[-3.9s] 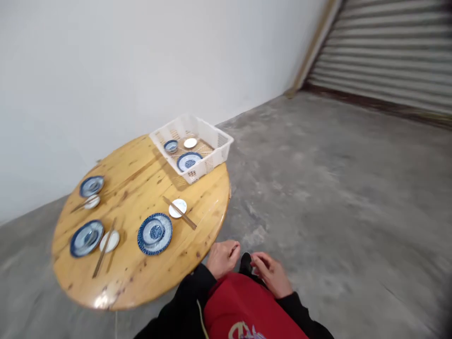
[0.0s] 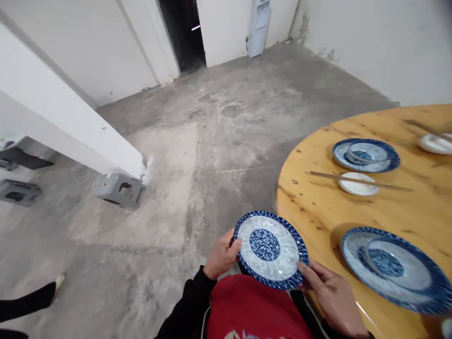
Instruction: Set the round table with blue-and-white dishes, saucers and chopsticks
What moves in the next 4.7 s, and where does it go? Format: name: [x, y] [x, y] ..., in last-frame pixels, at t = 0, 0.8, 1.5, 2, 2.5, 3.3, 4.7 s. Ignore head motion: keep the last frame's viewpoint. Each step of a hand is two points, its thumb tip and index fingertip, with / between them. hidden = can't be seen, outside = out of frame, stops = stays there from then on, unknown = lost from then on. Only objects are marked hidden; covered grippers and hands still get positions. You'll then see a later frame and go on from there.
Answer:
large blue-and-white plate: [268, 248] [265, 138] [307, 86] [359, 53] outside outside hidden
left hand: [242, 239]/[248, 234] [249, 132]/[251, 139] [299, 77]/[296, 88] [348, 46]/[338, 59] outside/[449, 21] outside unknown
right hand: [294, 261]/[299, 276] [281, 143]/[282, 154] [319, 97]/[315, 101] [370, 63]/[369, 62] outside/[449, 35] outside outside

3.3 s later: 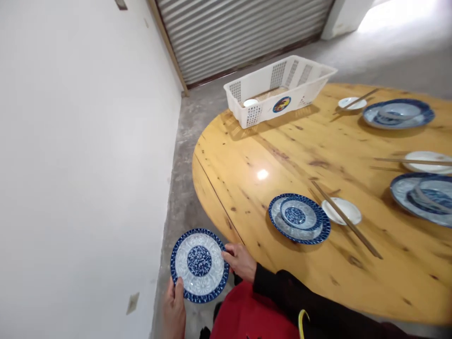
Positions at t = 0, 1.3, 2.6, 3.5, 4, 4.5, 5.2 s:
large blue-and-white plate: [199, 264] [214, 159] [225, 149] [225, 149] [225, 149] [226, 150] [227, 152]
left hand: [181, 277]/[183, 275] [214, 154]/[210, 157] [218, 143]/[217, 146] [210, 152]/[212, 156] [215, 155]/[214, 161] unknown
right hand: [223, 255]/[229, 262] [216, 170]/[215, 174] [219, 166]/[217, 168] [214, 181]/[213, 183] [214, 198]/[213, 199] [219, 199]/[218, 198] [217, 202]/[217, 201]

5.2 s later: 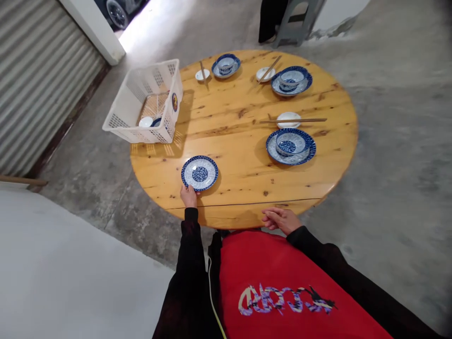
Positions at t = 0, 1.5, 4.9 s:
large blue-and-white plate: [200, 173] [207, 167] [207, 167]
left hand: [191, 185]/[192, 185] [313, 228]/[308, 223] [240, 8]/[237, 14]
right hand: [263, 214]/[264, 213] [375, 234]/[353, 231] [242, 14]/[241, 23]

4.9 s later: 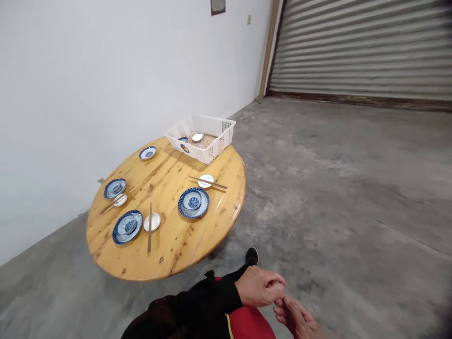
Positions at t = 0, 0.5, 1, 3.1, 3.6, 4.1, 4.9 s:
small blue-and-white bowl: [183, 139] [183, 139] [183, 139] [187, 135] [211, 130] [248, 233] [169, 333]
left hand: [280, 290]/[289, 289] [303, 205]/[310, 207] [254, 151]/[257, 153] [187, 137]/[187, 138] [217, 129]/[217, 135] [253, 235]/[244, 243] outside

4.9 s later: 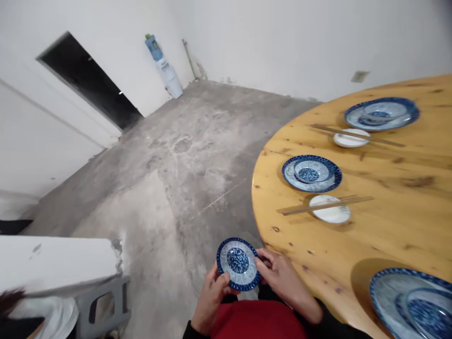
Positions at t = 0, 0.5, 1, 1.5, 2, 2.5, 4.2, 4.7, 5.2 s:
small blue-and-white bowl: [239, 263] [202, 180] [222, 135] [249, 103] [287, 59] [354, 32] outside outside outside
left hand: [229, 271]/[233, 262] [196, 182]/[203, 186] [215, 136]/[218, 144] [241, 103]/[242, 112] [282, 59]/[280, 70] [346, 30]/[340, 44] outside outside outside
right hand: [250, 260]/[248, 264] [214, 184]/[214, 190] [229, 138]/[228, 143] [257, 104]/[253, 108] [290, 65]/[286, 71] [356, 39]/[348, 45] unknown

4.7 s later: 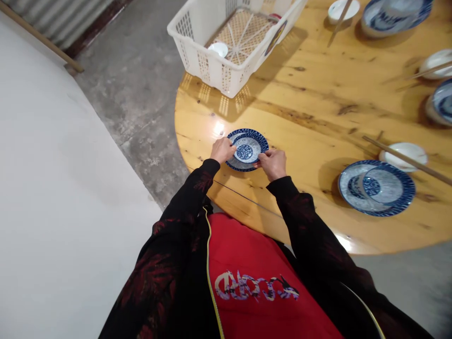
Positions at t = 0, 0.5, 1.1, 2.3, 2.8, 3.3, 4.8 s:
small blue-and-white bowl: [246, 150] [246, 149] [245, 149] [261, 143] stops
left hand: [233, 148]/[232, 154] [232, 145]/[233, 150] [231, 137]/[228, 146] unknown
right hand: [258, 158]/[256, 158] [256, 159]/[257, 160] [260, 154]/[259, 162] [449, 334]/[404, 310] outside outside outside

